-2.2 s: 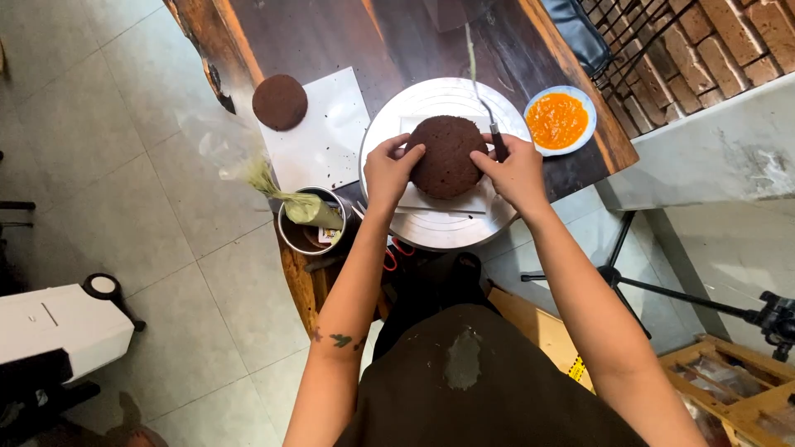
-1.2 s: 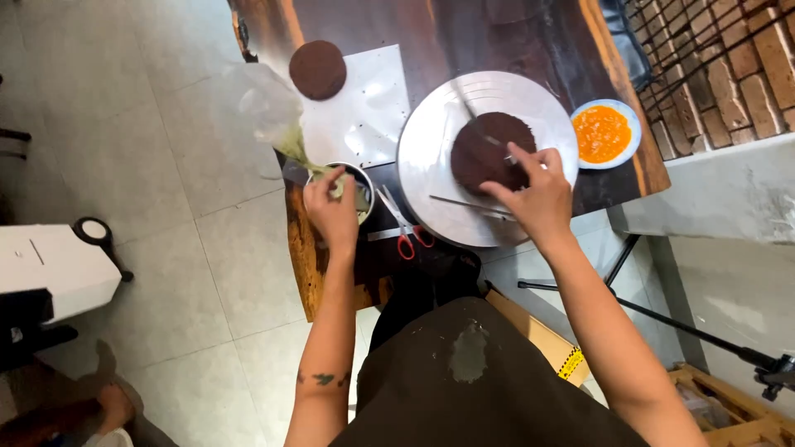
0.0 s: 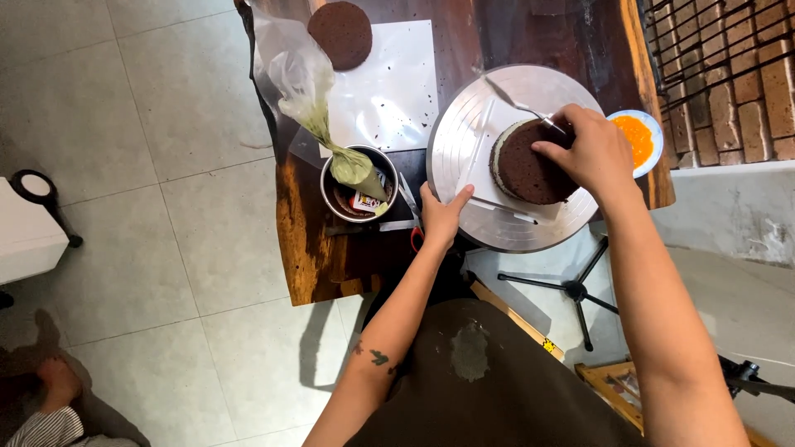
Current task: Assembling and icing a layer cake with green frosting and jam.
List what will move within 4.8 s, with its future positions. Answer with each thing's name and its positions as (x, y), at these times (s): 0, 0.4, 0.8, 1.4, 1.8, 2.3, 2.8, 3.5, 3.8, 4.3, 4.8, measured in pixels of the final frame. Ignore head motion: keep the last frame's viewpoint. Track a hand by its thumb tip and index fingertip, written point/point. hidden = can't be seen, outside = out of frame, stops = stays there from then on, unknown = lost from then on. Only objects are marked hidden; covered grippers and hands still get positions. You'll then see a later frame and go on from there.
round chocolate cake layer: (540, 160) (536, 155) (553, 149) (553, 149) (553, 149) (553, 149) (553, 149) (553, 149) (560, 158) (551, 154) (550, 152)
offset spatula with dark handle: (525, 107) (528, 97) (418, 191) (418, 196) (419, 200) stops
piping bag of green frosting: (330, 144) (330, 144) (334, 139) (357, 194) (394, 213) (537, 266) (708, 228) (698, 182) (705, 178) (703, 171) (694, 164)
round metal cake turntable: (519, 159) (518, 156) (529, 152) (529, 152) (529, 152) (529, 152) (529, 152) (538, 159) stops
small white square cake board: (523, 165) (519, 158) (533, 154) (533, 154) (533, 154) (533, 154) (533, 154) (533, 154) (541, 160) (535, 157) (535, 157)
left hand: (471, 187)/(436, 179) (448, 184)/(394, 167) (350, 131)/(336, 131) (368, 186)/(340, 154) (442, 217)/(432, 206) (536, 251)/(520, 237) (573, 321)/(562, 289) (527, 271)/(518, 252) (515, 269)/(510, 253) (461, 246)/(454, 227) (472, 258)/(468, 238)
right hand: (537, 147)/(558, 123) (531, 146)/(550, 117) (442, 212)/(434, 194) (385, 203)/(384, 163) (408, 265)/(399, 227) (529, 282)/(535, 219) (731, 211)/(707, 200) (741, 161)/(695, 172) (754, 156)/(705, 170) (752, 147)/(705, 164) (741, 138)/(697, 152)

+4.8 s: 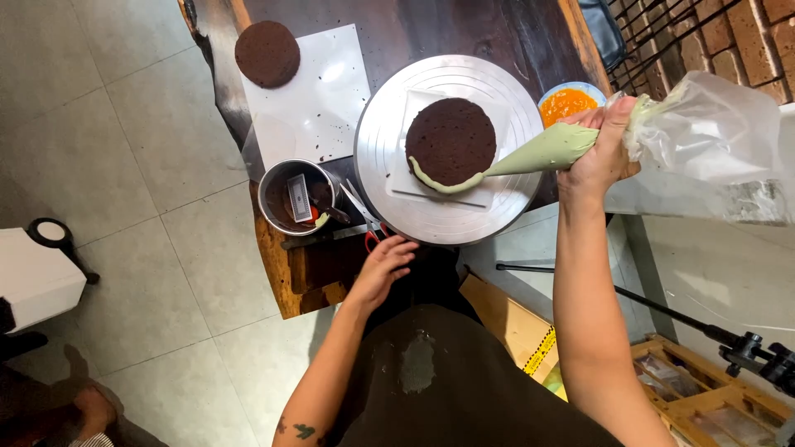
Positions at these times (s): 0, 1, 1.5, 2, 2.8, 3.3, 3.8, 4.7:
piping bag of green frosting: (594, 138) (594, 135) (600, 132) (603, 131) (607, 131) (612, 127) (528, 135) (235, 211)
round metal cake turntable: (448, 149) (449, 153) (449, 153) (446, 154) (445, 155) (448, 158) (433, 153) (433, 153)
left hand: (405, 258)/(405, 238) (376, 251)/(380, 226) (380, 254)/(384, 227) (390, 263)/(397, 236) (394, 266)/(400, 239) (375, 256)/(376, 225) (373, 262)/(351, 221) (281, 196)/(254, 179)
right hand: (631, 105)/(598, 124) (636, 97)/(598, 126) (640, 90)/(609, 112) (640, 89)/(615, 108) (645, 88)/(621, 106) (655, 83)/(633, 100) (566, 104)/(557, 99) (294, 226)/(289, 217)

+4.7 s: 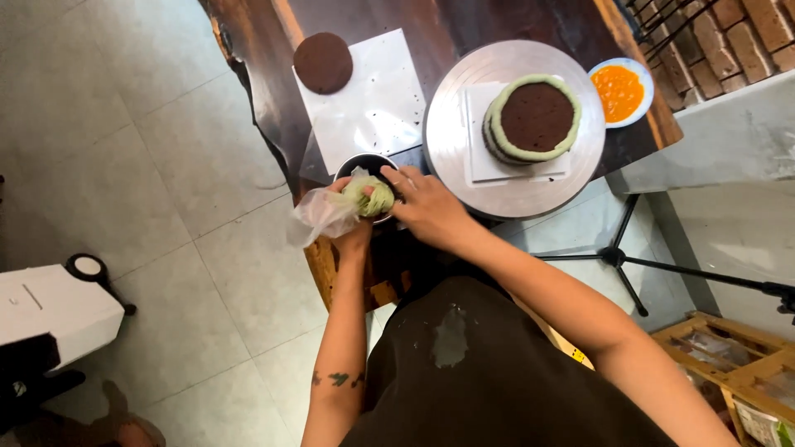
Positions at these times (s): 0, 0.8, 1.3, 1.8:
piping bag of green frosting: (356, 200) (399, 168) stops
left hand: (374, 192)/(348, 179) (351, 220)/(322, 213) unknown
right hand: (403, 213)/(397, 204) (756, 350)/(769, 347) outside outside

